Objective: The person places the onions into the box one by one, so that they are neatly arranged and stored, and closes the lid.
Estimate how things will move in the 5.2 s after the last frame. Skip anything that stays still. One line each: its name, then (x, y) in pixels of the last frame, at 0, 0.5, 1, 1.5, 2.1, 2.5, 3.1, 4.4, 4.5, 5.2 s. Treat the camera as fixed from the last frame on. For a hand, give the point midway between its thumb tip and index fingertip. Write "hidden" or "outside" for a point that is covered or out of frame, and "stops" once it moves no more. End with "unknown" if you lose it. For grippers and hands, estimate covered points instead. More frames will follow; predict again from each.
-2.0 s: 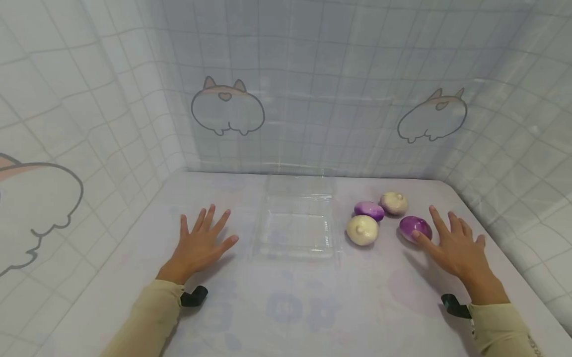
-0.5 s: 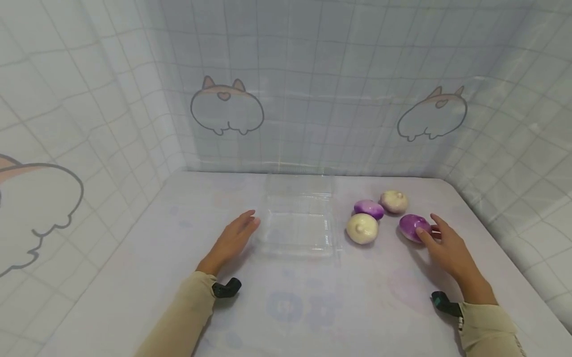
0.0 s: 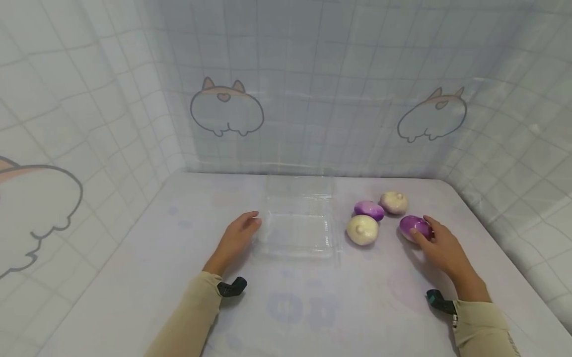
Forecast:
purple onion: (415, 228) (415, 228) (415, 229) (415, 229) (414, 225) (416, 224) (414, 223) (410, 216) (410, 214) (397, 200)
right hand: (415, 225) (415, 226) (415, 227) (415, 227) (415, 224) (418, 223) (418, 223) (415, 212) (413, 209) (397, 193)

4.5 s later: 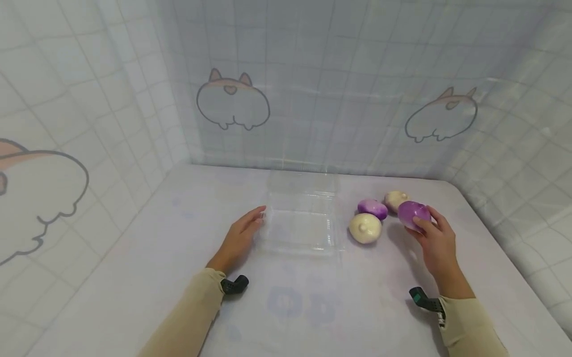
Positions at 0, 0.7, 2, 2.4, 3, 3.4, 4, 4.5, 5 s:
purple onion: (414, 215) (401, 201) (362, 196) (356, 200) (341, 199) (334, 200) (325, 199) (320, 199) (313, 197)
right hand: (418, 210) (402, 194) (363, 189) (357, 194) (339, 194) (331, 195) (322, 193) (317, 194) (310, 191)

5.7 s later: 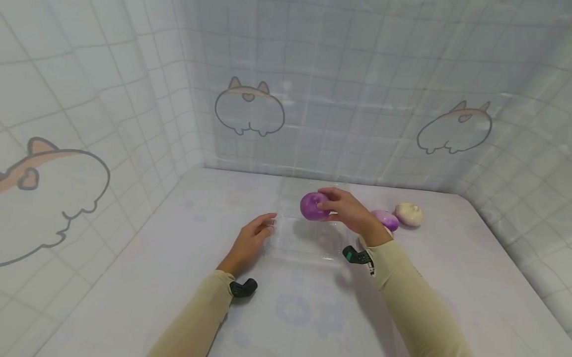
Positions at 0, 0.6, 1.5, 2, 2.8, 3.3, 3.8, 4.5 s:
purple onion: (315, 206) (307, 208) (297, 216) (293, 220) stops
right hand: (310, 199) (300, 202) (289, 211) (286, 215) (289, 216) stops

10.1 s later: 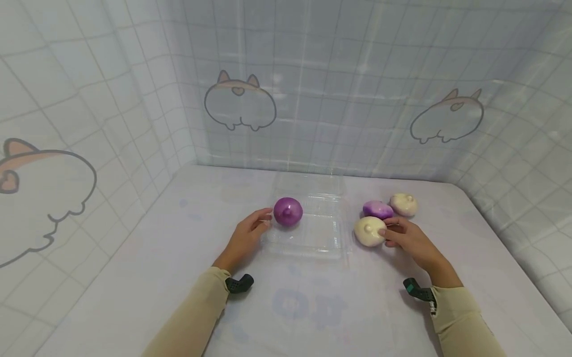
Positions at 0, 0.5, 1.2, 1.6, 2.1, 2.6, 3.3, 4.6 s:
white onion: (370, 231) (372, 226) (376, 227) (376, 230) (375, 228) (372, 228) (371, 229) (364, 216)
right hand: (377, 230) (378, 224) (379, 218) (376, 216) (375, 218) (371, 223) (368, 223) (364, 210)

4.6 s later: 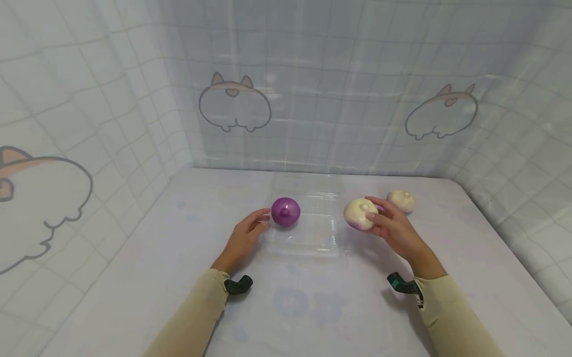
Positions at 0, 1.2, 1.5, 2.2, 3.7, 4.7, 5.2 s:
white onion: (361, 213) (330, 210) (323, 207) (303, 215) (291, 229) (284, 232) (284, 232)
right hand: (361, 208) (329, 204) (320, 201) (298, 211) (283, 226) stops

